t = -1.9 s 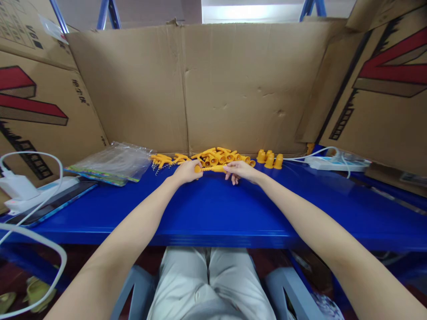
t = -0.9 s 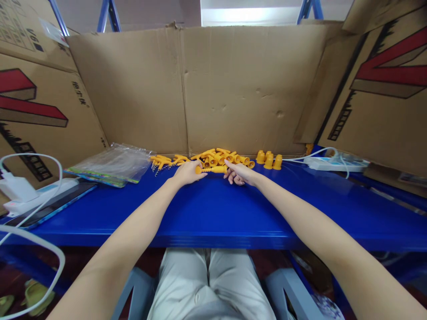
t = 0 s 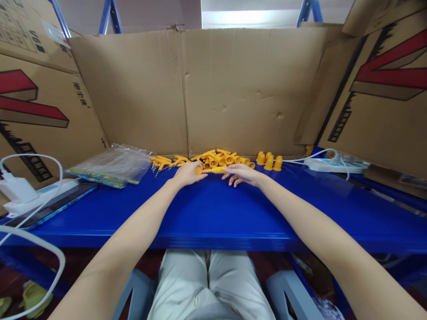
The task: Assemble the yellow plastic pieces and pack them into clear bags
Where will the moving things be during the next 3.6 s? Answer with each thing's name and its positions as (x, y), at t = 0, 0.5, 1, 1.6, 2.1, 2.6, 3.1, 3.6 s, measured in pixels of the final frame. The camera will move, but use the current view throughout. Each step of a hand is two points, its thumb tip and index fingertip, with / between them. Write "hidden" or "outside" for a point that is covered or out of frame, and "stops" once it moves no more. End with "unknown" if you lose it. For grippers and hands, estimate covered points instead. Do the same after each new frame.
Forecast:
yellow corkscrew with sleeve: (213, 171) (213, 170) (213, 171) (214, 171) (224, 154) (242, 137) (228, 153) (229, 152)
left hand: (206, 174)/(202, 170) (206, 175)/(201, 170) (206, 174)/(201, 170) (206, 175)/(202, 171) (205, 170)/(201, 153) (204, 174)/(204, 168) (204, 175)/(205, 170) (205, 175)/(205, 172)
right hand: (222, 169)/(223, 173) (225, 161)/(224, 171) (224, 171)/(223, 169) (224, 169)/(223, 167) (237, 152)/(239, 147) (243, 141)/(247, 136) (235, 158)/(230, 151) (268, 166)/(266, 163)

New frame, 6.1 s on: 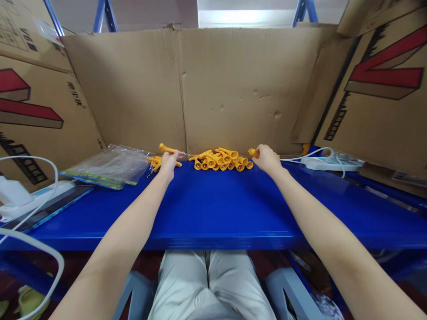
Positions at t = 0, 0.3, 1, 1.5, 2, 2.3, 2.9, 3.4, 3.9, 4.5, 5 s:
yellow T-handle corkscrew: (169, 150) (179, 153) (195, 161) (200, 163) (201, 171) stops
yellow bell-shaped plastic sleeve: (254, 153) (231, 153) (219, 168) (217, 169) stops
left hand: (178, 151)/(178, 152) (189, 153)/(187, 152) (195, 159)/(194, 150) (199, 161)/(199, 154) (199, 176)/(199, 169) (196, 176)/(197, 169) (196, 175)/(196, 169) (198, 175)/(197, 169) stops
right hand: (255, 158)/(256, 153) (233, 157)/(231, 152) (219, 173)/(215, 168) (216, 173)/(211, 168) (216, 172)/(211, 167) (217, 174)/(215, 165) (219, 165)/(219, 169) (219, 163)/(221, 174) stops

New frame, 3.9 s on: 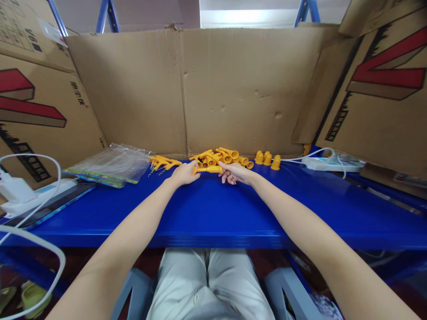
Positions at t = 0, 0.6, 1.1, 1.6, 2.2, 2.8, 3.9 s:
yellow T-handle corkscrew: (199, 170) (199, 170) (200, 171) (200, 171) (200, 171) (200, 171) (208, 167)
yellow bell-shaped plastic sleeve: (216, 170) (215, 170) (215, 171) (215, 171) (216, 171) (216, 171) (225, 157)
left hand: (200, 174)/(197, 168) (200, 174)/(197, 168) (201, 175)/(198, 169) (200, 175)/(198, 169) (201, 175)/(198, 169) (201, 175)/(199, 169) (205, 169)/(200, 154)
right hand: (219, 162)/(220, 175) (218, 166)/(220, 173) (218, 164)/(219, 173) (218, 167)/(218, 171) (218, 164)/(221, 171) (219, 163)/(221, 171) (226, 153)/(226, 151)

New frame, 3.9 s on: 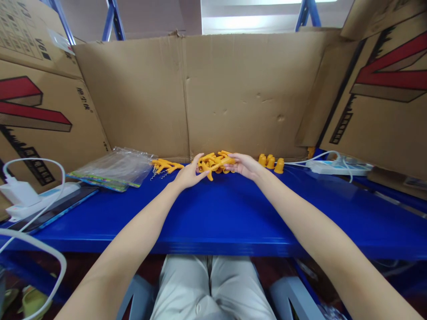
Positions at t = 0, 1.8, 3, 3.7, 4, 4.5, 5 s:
yellow T-handle corkscrew: (175, 165) (175, 165) (176, 166) (180, 168) (180, 170) (184, 174) (182, 156)
yellow bell-shaped plastic sleeve: (280, 165) hidden (272, 168) (269, 167) (268, 167) (267, 168) (254, 154)
left hand: (208, 172)/(203, 157) (205, 179)/(205, 179) (179, 170)/(179, 166) (179, 169)/(177, 168) (179, 163)/(177, 163) (186, 174)/(182, 178) (183, 159)/(182, 159)

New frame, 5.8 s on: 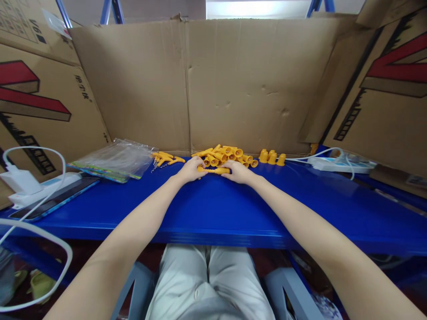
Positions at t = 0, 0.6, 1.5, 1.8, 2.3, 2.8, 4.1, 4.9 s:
left hand: (205, 172)/(204, 169) (203, 172)/(204, 167) (203, 171)/(203, 168) (202, 170)/(203, 168) (205, 172)/(205, 169) (210, 172)/(206, 166) (215, 174)/(209, 166) (211, 172)/(206, 164)
right hand: (222, 175)/(219, 169) (223, 172)/(222, 163) (225, 167)/(228, 168) (225, 159)/(227, 171) (219, 172)/(217, 166) (219, 171)/(218, 169) (221, 170)/(225, 175) (226, 164)/(224, 163)

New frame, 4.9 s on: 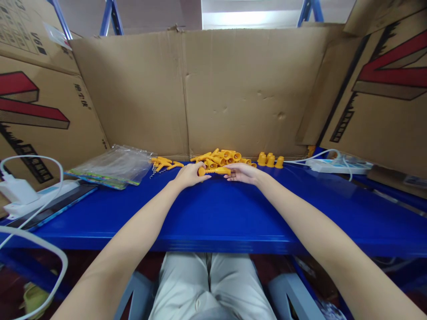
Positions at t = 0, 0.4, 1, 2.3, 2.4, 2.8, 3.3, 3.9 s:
yellow T-handle corkscrew: (204, 172) (203, 170) (204, 169) (216, 136) (215, 137) (213, 147) (214, 148) (210, 149)
yellow bell-shaped plastic sleeve: (223, 171) (223, 169) (223, 168) (227, 140) (225, 144) hidden hidden hidden
right hand: (225, 168)/(223, 167) (223, 165)/(222, 167) (224, 164)/(220, 166) (227, 139)/(226, 136) (221, 144)/(219, 140) (216, 158)/(212, 153) (215, 158)/(211, 157) (209, 158)/(208, 157)

